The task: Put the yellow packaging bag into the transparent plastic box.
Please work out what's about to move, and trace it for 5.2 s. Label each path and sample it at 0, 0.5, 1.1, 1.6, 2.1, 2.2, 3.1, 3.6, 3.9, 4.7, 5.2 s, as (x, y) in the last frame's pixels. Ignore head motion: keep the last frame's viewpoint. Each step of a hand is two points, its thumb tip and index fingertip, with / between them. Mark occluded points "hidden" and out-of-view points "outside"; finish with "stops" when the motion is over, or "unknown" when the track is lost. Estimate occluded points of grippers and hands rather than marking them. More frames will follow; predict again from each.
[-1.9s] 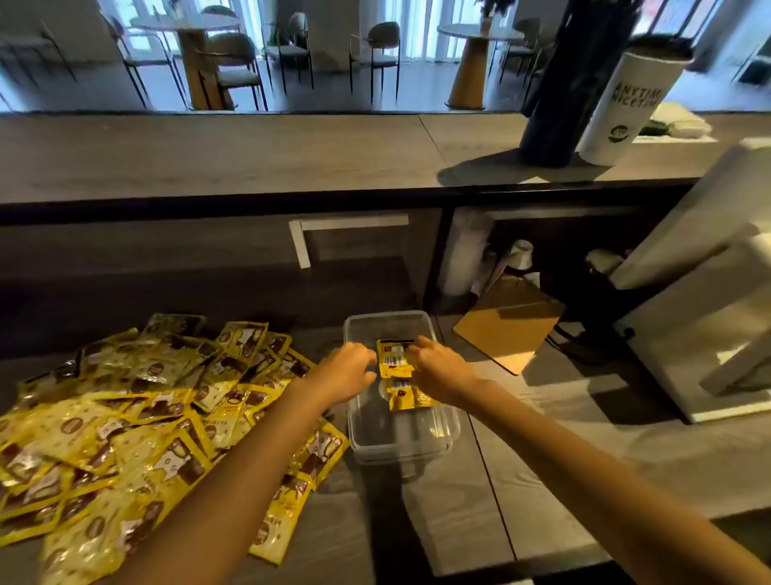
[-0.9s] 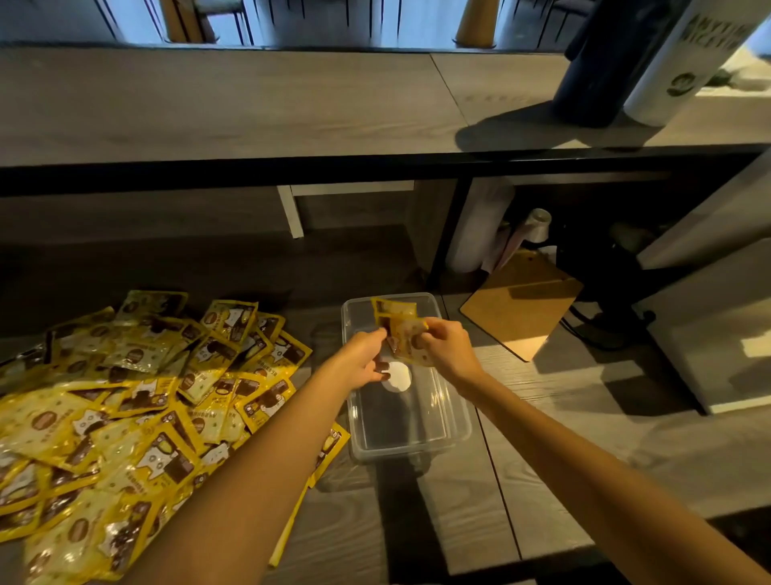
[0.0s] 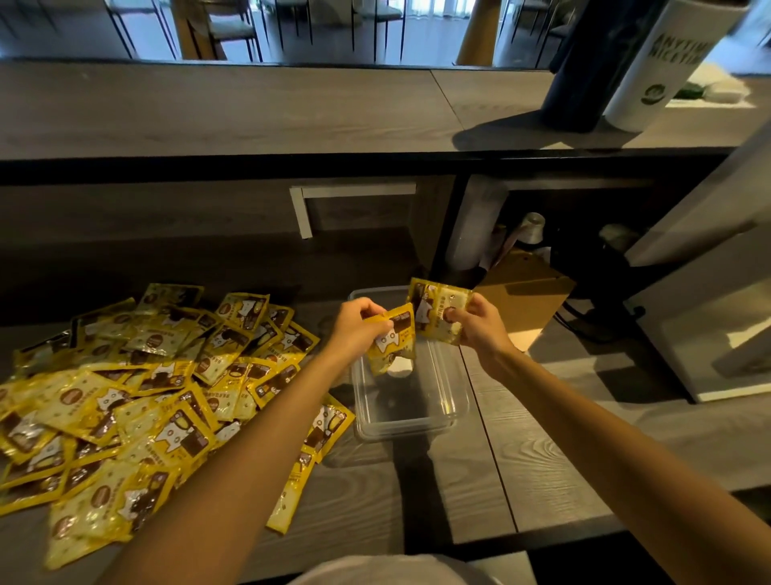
yellow packaging bag: (390, 337) (395, 396) (387, 330) (392, 371) (406, 410) (407, 410) (406, 410) (389, 411) stops
yellow packaging bag: (440, 310) (432, 368) (423, 357) (428, 359) (429, 389) (428, 403) (433, 416) stops
yellow packaging bag: hidden hidden hidden hidden hidden hidden hidden hidden hidden (225, 423) (240, 415)
yellow packaging bag: hidden hidden hidden hidden hidden hidden (293, 412) (293, 412) (293, 412) (279, 385) (293, 365)
left hand: (390, 322)/(392, 316) (403, 389)/(414, 373) (375, 336)/(374, 324) (402, 358)/(394, 348) (390, 413)/(397, 411) (390, 412)/(408, 408) (399, 416)/(390, 405) (357, 376)/(370, 357) (260, 390)/(255, 376) (229, 429)/(193, 396) (243, 423)/(187, 401)
right hand: (447, 312)/(447, 299) (433, 354)/(423, 348) (414, 346)/(410, 349) (413, 352)/(420, 349) (433, 387)/(415, 365) (432, 394)/(412, 359) (445, 415)/(423, 396) (416, 388)/(405, 363) (321, 391)/(306, 367) (312, 392)/(308, 362) (303, 356)/(305, 337)

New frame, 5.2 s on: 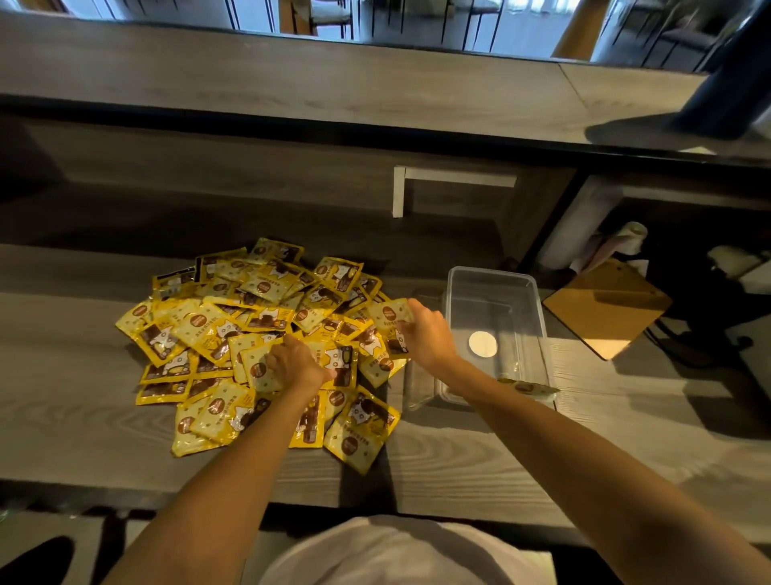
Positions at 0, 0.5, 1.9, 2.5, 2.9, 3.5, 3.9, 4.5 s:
yellow packaging bag: (331, 364) (361, 307) (495, 380) (493, 377) (490, 379) (493, 381) (478, 383) (478, 383)
yellow packaging bag: (393, 326) (415, 298) (531, 386) (532, 383) (528, 387) (537, 393) (538, 404) (538, 404)
left hand: (332, 372)/(287, 343) (352, 310)/(347, 306) (480, 391)/(481, 391) (480, 392)/(487, 373) (479, 390)/(490, 379) (481, 392)/(487, 380) (460, 350)/(471, 331) (310, 425)/(292, 396)
right hand: (400, 321)/(401, 305) (427, 292)/(422, 293) (521, 366)/(512, 380) (519, 362)/(509, 373) (514, 377)/(500, 371) (517, 388)/(505, 358) (505, 369)/(496, 337) (369, 438)/(347, 407)

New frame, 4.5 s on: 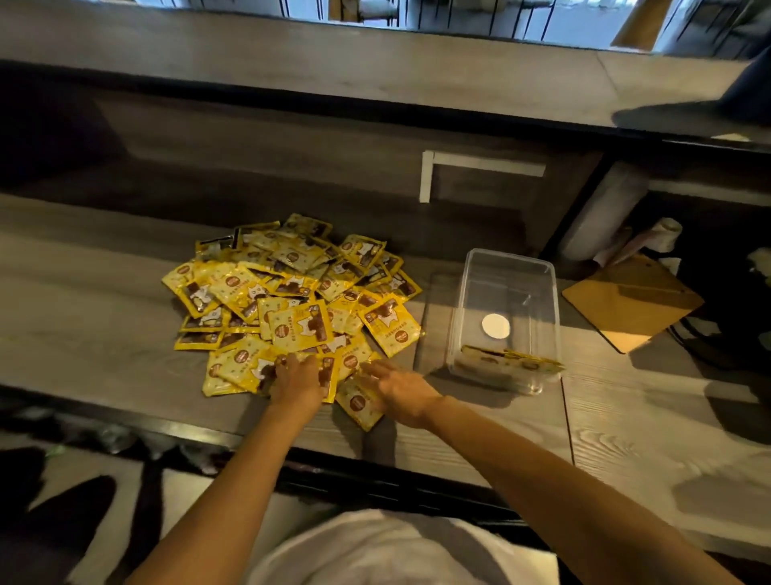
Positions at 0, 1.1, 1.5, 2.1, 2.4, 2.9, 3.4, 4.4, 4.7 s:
yellow packaging bag: (316, 376) (377, 273) (480, 257) (503, 334) (508, 349) (501, 352) (501, 356) (486, 352) hidden
yellow packaging bag: (363, 399) (420, 285) (514, 276) (526, 345) (521, 355) (517, 358) (521, 361) (534, 361) hidden
yellow packaging bag: (352, 358) (352, 358) (352, 358) (352, 358) (352, 358) (352, 358) (352, 358) (363, 344) (366, 346)
left hand: (324, 382)/(310, 356) (373, 279)/(374, 270) (468, 261)/(475, 250) (491, 336)/(500, 336) (497, 346)/(484, 360) (491, 371)/(506, 356) (495, 372)/(512, 359) (342, 334)/(350, 333) (353, 363)/(364, 347)
right hand: (377, 399)/(359, 370) (436, 286)/(440, 269) (530, 270)/(535, 264) (537, 340)/(535, 343) (538, 347)/(521, 347) (532, 345)/(525, 362) (534, 345)/(537, 368) (392, 340)/(385, 310) (404, 345)/(400, 335)

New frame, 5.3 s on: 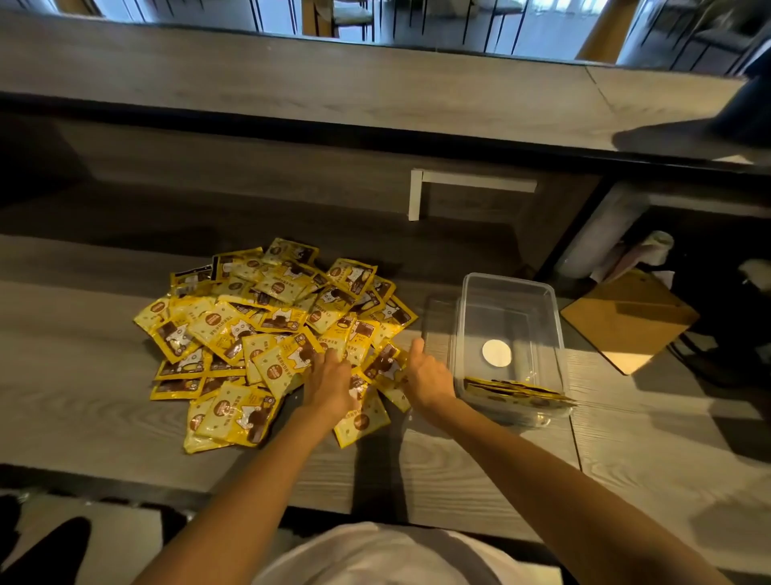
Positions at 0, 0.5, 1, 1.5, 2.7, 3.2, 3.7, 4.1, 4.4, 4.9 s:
yellow packaging bag: (359, 413) (379, 295) (494, 304) (518, 344) (504, 377) (493, 369) (489, 372) hidden hidden hidden
yellow packaging bag: (390, 372) (430, 299) (520, 288) (560, 334) (527, 379) (529, 374) (522, 378) hidden hidden hidden
yellow packaging bag: (289, 361) (289, 361) (289, 361) (289, 361) (289, 361) (289, 361) (289, 361) (289, 361) (291, 353) (325, 383)
yellow packaging bag: hidden hidden hidden (367, 346) (367, 346) (367, 346) (367, 346) (366, 342) (365, 340) (385, 351)
left hand: (357, 397)/(346, 367) (372, 294)/(362, 277) (489, 300)/(490, 282) (497, 337)/(503, 335) (493, 365)/(489, 380) (497, 346)/(508, 350) (491, 355)/(501, 357) (387, 306)/(392, 304) (326, 367)/(309, 348) (331, 370)/(329, 363)
right hand: (407, 377)/(412, 351) (436, 297)/(429, 302) (519, 299)/(521, 300) (556, 338)/(561, 309) (525, 369)/(511, 378) (525, 353)/(512, 364) (525, 358)/(517, 369) (434, 330)/(422, 308) (367, 380)/(353, 345) (383, 374)/(379, 368)

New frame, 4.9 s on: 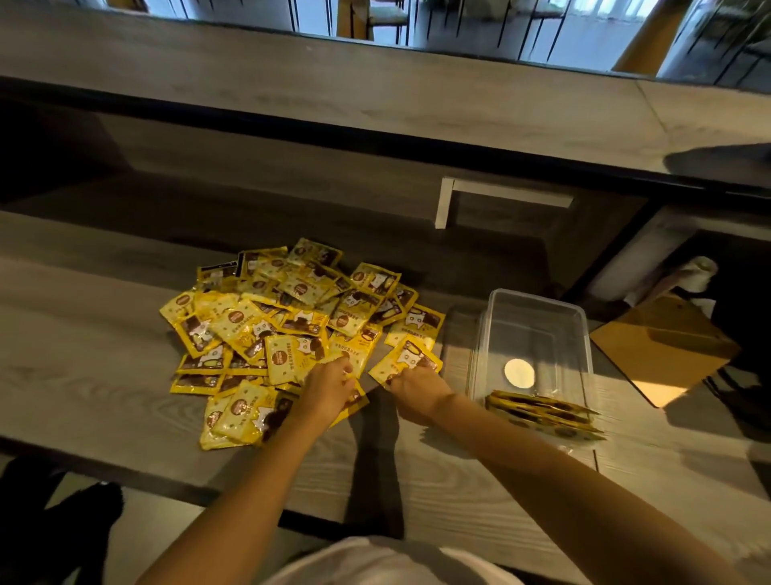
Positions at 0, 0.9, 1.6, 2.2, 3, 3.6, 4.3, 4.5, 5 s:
yellow packaging bag: (342, 390) (357, 396) (520, 316) (530, 383) (534, 394) (523, 390) (519, 389) hidden hidden
yellow packaging bag: (405, 363) (417, 386) (552, 310) (566, 388) (556, 398) (560, 397) (569, 398) hidden hidden
yellow packaging bag: (295, 358) (295, 358) (295, 358) (295, 358) (295, 358) (295, 358) (297, 358) (303, 356) (348, 389)
yellow packaging bag: (355, 346) (355, 346) (355, 346) (355, 346) (355, 346) (355, 346) (355, 346) (354, 350) (383, 357)
left hand: (349, 377)/(347, 370) (352, 375)/(344, 355) (495, 304)/(503, 304) (530, 388)/(524, 392) (524, 388)/(517, 403) (528, 382)/(532, 380) (345, 348)/(338, 336) (323, 373)/(316, 348) (344, 374)/(341, 368)
right hand: (401, 386)/(397, 379) (417, 380)/(414, 346) (570, 311)/(561, 298) (574, 380)/(571, 380) (565, 393)/(549, 401) (574, 390)/(545, 383) (392, 366)/(380, 340) (359, 384)/(346, 352) (378, 378)/(381, 374)

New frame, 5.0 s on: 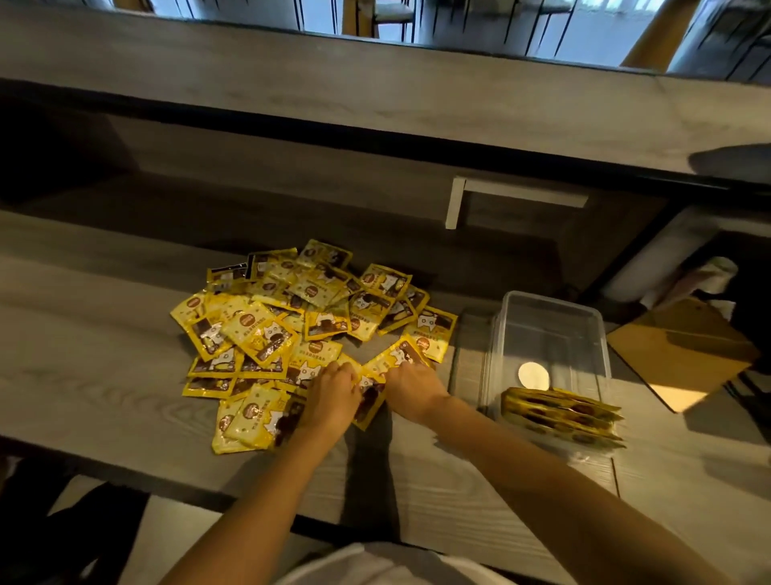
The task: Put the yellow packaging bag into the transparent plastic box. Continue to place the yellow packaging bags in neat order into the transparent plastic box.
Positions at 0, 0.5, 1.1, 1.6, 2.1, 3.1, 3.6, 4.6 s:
transparent plastic box: (551, 372) (551, 372) (551, 372) (551, 372) (551, 372) (540, 449) stops
yellow packaging bag: (359, 392) (357, 396) (393, 328) (557, 339) (546, 381) (527, 474) (525, 479) (513, 477)
yellow packaging bag: (395, 361) (398, 389) (434, 351) (591, 352) (565, 382) (558, 482) (561, 487) (550, 483)
left hand: (356, 377)/(353, 372) (359, 401)/(334, 354) (380, 323)/(381, 325) (534, 331)/(550, 329) (530, 382)/(528, 394) (529, 462)/(503, 480) (522, 450)/(510, 471) (415, 363)/(424, 366)
right hand: (391, 382)/(393, 377) (400, 415)/(392, 352) (436, 340)/(436, 312) (599, 357)/(612, 348) (580, 382)/(557, 360) (562, 478)/(550, 490) (565, 463)/(567, 491) (479, 383)/(469, 362)

